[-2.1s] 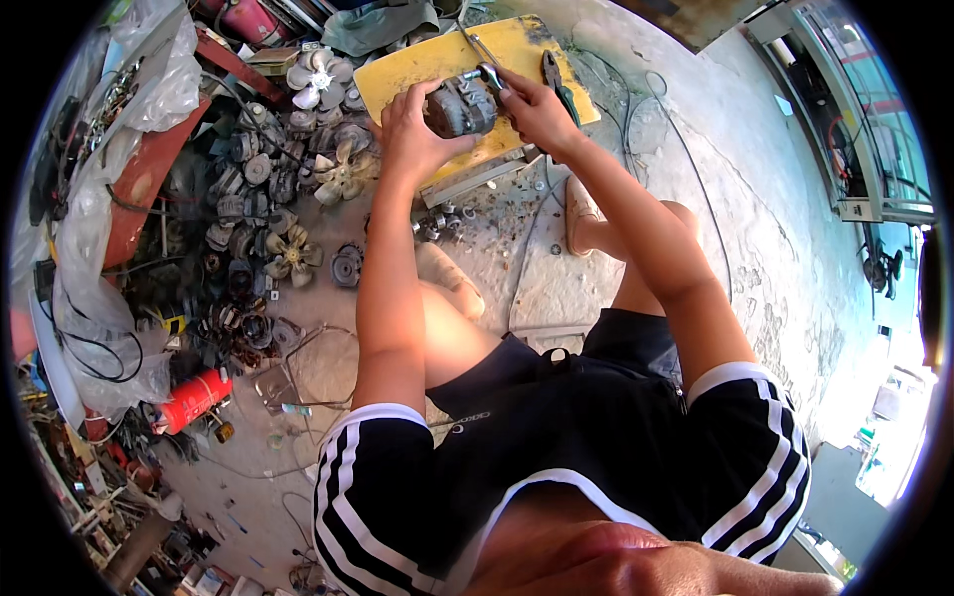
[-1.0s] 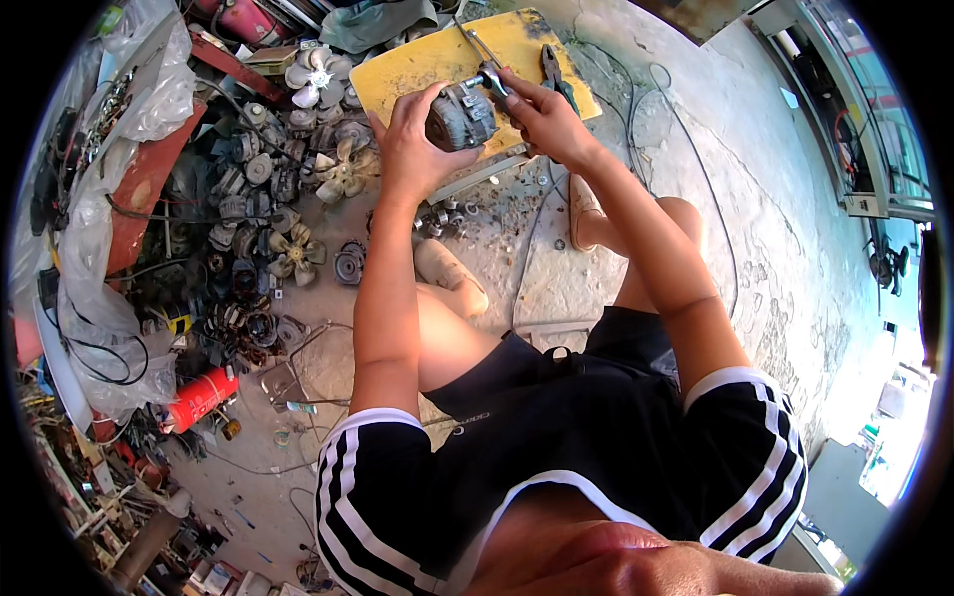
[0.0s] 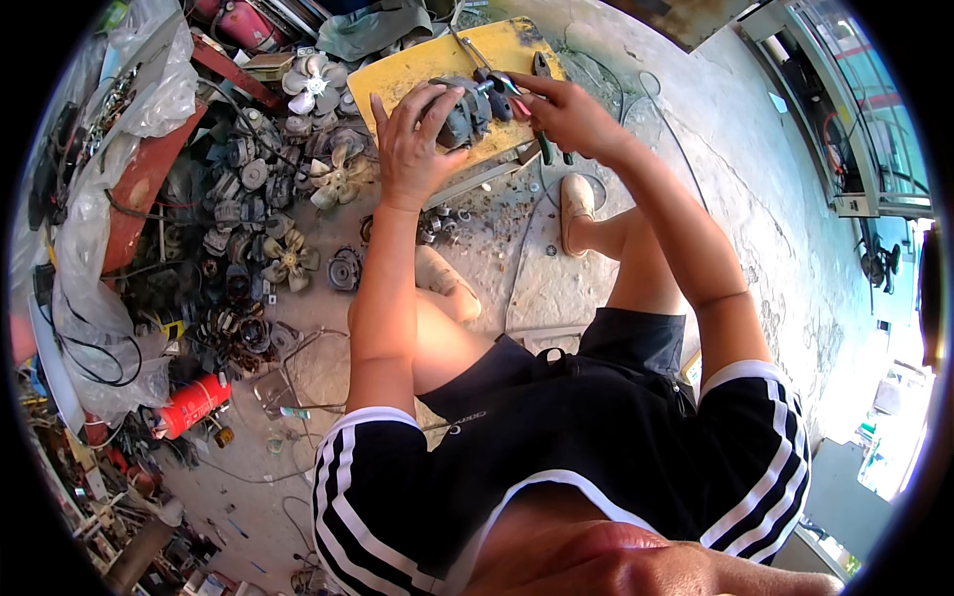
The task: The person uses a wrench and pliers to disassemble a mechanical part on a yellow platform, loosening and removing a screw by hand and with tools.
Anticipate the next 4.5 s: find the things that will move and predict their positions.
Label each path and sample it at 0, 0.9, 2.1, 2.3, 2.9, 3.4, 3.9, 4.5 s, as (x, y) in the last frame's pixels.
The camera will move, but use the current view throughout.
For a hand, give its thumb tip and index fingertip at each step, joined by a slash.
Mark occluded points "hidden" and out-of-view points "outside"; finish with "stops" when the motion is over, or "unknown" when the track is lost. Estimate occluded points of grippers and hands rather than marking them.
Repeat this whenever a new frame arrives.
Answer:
ratchet wrench with black handle: (525, 101) (519, 121) (542, 92) (542, 134) (537, 150) (543, 101) (545, 144) (529, 155)
left hand: (464, 147)/(460, 91) (477, 141)/(431, 78) (482, 133)/(443, 83) (476, 133)/(439, 85) (480, 134)/(443, 80) (480, 134)/(445, 80) stops
right hand: (519, 97)/(503, 79) (517, 121)/(504, 96) (534, 68)/(510, 86) (526, 119)/(512, 111) (524, 136)/(518, 116) (538, 77)/(510, 89) (518, 109)/(508, 113) (496, 113)/(500, 110)

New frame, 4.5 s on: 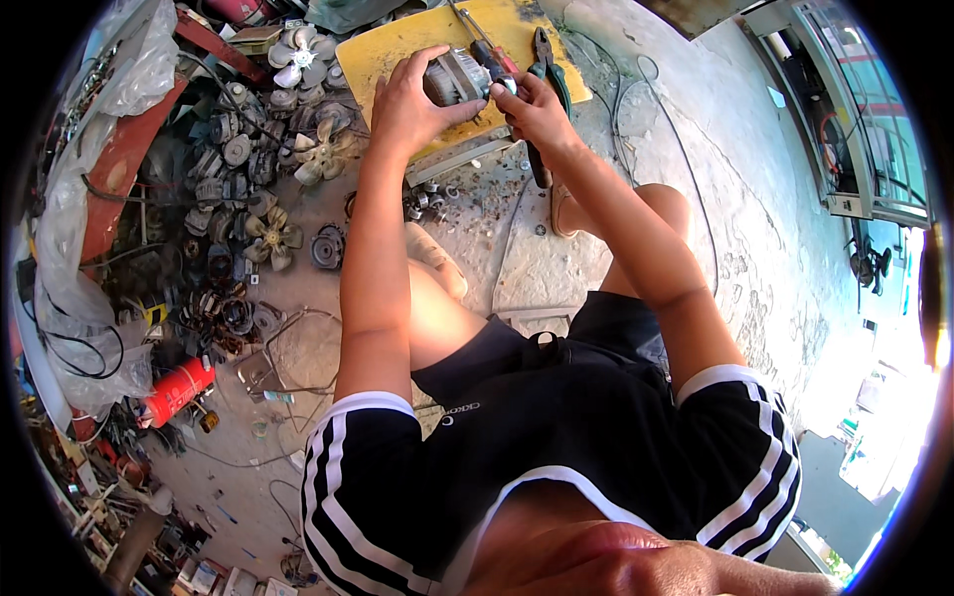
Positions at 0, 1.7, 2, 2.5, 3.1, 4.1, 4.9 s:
gray metal electric motor: (455, 79) (463, 82) (462, 79) (464, 75) (467, 77) (424, 65) (435, 74)
ratchet wrench with black handle: (523, 133) (535, 132) (542, 122) (542, 119) (568, 109) (527, 128) (529, 111)
left hand: (478, 106)/(444, 48) (494, 127)/(450, 46) (488, 111)/(449, 44) (494, 96)/(449, 49) (494, 103)/(454, 46) (420, 43)/(400, 37) (459, 107)/(421, 46)
right hand: (490, 88)/(494, 85) (525, 109)/(517, 122) (529, 100)/(532, 120) (528, 94)/(534, 118) (561, 91)/(553, 117) (524, 117)/(511, 112) (525, 103)/(513, 93)

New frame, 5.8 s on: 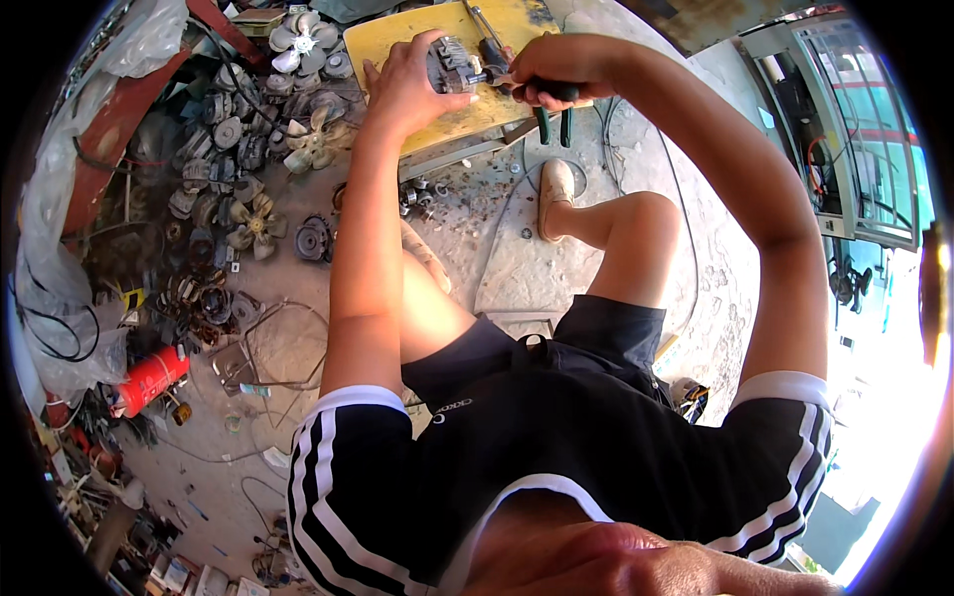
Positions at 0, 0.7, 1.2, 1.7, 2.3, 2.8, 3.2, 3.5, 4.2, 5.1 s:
gray metal electric motor: (450, 67) (452, 61) (431, 53) (433, 53) (429, 56) (434, 61) (452, 63) stops
ratchet wrench with black handle: (532, 85) (515, 107) (498, 98) (497, 102) (486, 98) (491, 98) (531, 92) (533, 91) (504, 112) (496, 120)
left hand: (475, 99)/(439, 32) (474, 56)/(445, 31) (450, 46)/(425, 27) (451, 47)/(425, 26) (448, 42)/(418, 28) (449, 43)/(421, 30) (470, 53)/(440, 33) (472, 54)/(443, 34) stops
right hand: (511, 77)/(515, 91) (513, 103)/(505, 100) (495, 95)/(487, 85) (494, 100)/(487, 99) (484, 105)/(487, 73) (487, 107)/(491, 77) (526, 78)/(514, 91) (518, 77)/(515, 90) (497, 131)/(505, 97) (491, 144)/(502, 105)

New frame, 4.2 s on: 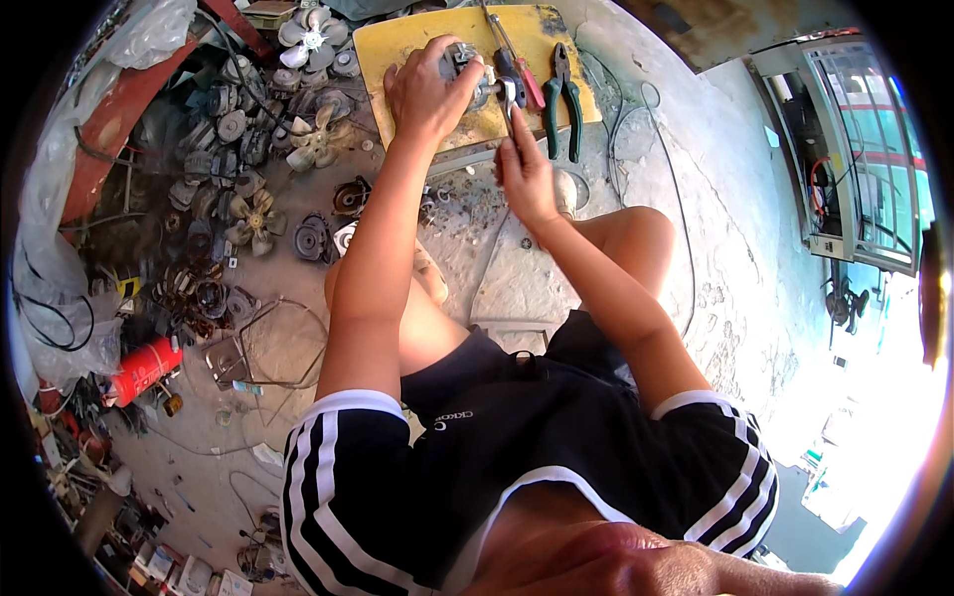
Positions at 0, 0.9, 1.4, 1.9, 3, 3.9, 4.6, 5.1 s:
gray metal electric motor: (465, 73) (464, 74) (463, 77) (462, 92) (455, 69) (465, 63) (447, 56) (466, 86)
ratchet wrench with black handle: (511, 124) (502, 131) (541, 165) (537, 179) (530, 114) (526, 117) (511, 103) (552, 132)
left hand: (479, 62)/(453, 41) (485, 64)/(459, 39) (479, 108)/(452, 31) (477, 104)/(445, 61) (459, 49)/(436, 38) (472, 50)/(449, 31) (459, 47)/(426, 24) (478, 123)/(452, 52)
right hand: (503, 142)/(512, 108) (496, 155)/(509, 116) (534, 179)/(537, 150) (534, 194)/(533, 165) (536, 123)/(525, 105) (527, 133)/(526, 108) (514, 117)/(512, 94) (548, 127)/(530, 117)

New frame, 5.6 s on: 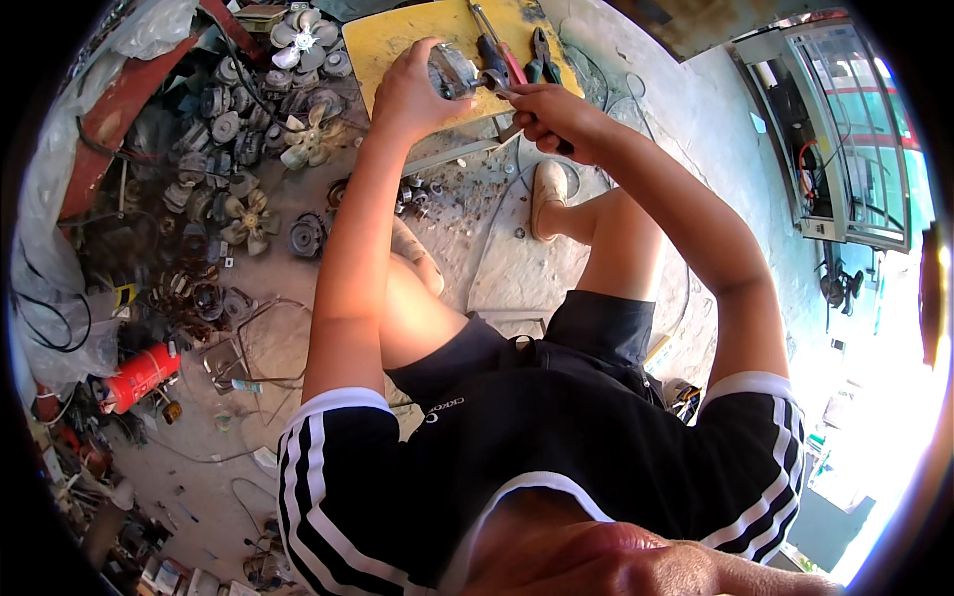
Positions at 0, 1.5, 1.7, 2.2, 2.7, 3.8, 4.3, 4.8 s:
gray metal electric motor: (450, 72) (430, 66) (432, 67) (438, 64) (436, 64) (439, 68) (450, 77) (451, 77)
ratchet wrench with black handle: (523, 110) (487, 85) (489, 90) (492, 95) (487, 94) (489, 103) (514, 92) (488, 114)
left hand: (469, 103)/(438, 41) (445, 101)/(406, 43) (446, 101)/(409, 42) (446, 100)/(414, 35) (443, 99)/(414, 34) (443, 103)/(422, 44) (455, 113)/(431, 51) (456, 109)/(434, 44)
right hand: (511, 95)/(503, 99) (483, 89)/(477, 85) (487, 90)/(481, 84) (487, 96)/(481, 87) (486, 94)/(478, 84) (487, 109)/(484, 94) (501, 92)/(497, 95) (476, 139)/(493, 96)

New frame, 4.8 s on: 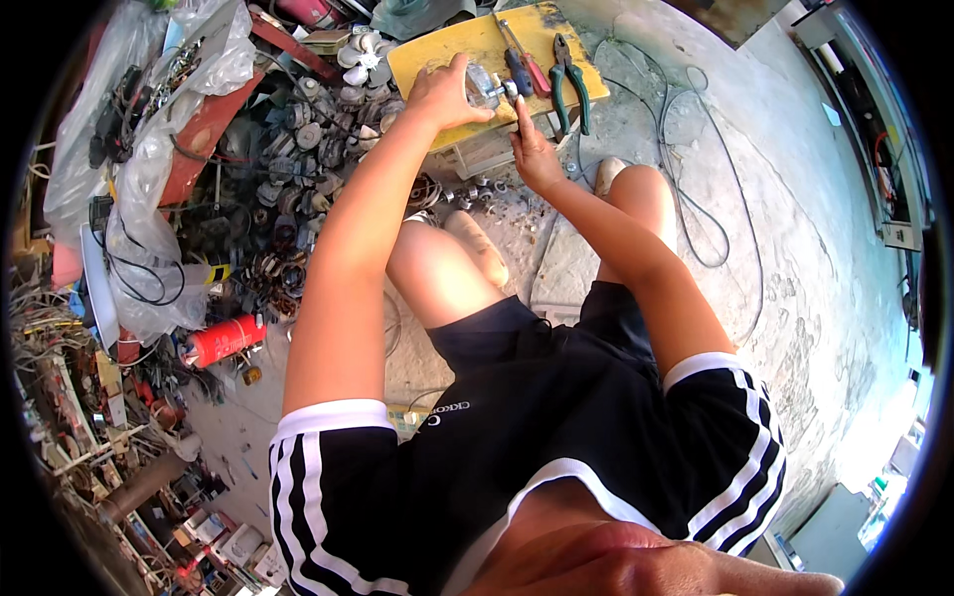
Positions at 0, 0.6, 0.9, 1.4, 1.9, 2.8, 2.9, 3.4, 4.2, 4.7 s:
ratchet wrench with black handle: (520, 116) (519, 82) (528, 125) (524, 124) (531, 120) (537, 90) (525, 83) (521, 120) (524, 111) (538, 101)
right hand: (514, 139)/(522, 99) (508, 65)/(516, 86) (528, 160)/(528, 116) (522, 158)/(528, 117) (519, 116)/(519, 118) (547, 70)/(531, 91) (529, 65)/(508, 89) (517, 149)/(519, 144) (530, 124)/(526, 114) (540, 111)/(535, 99)

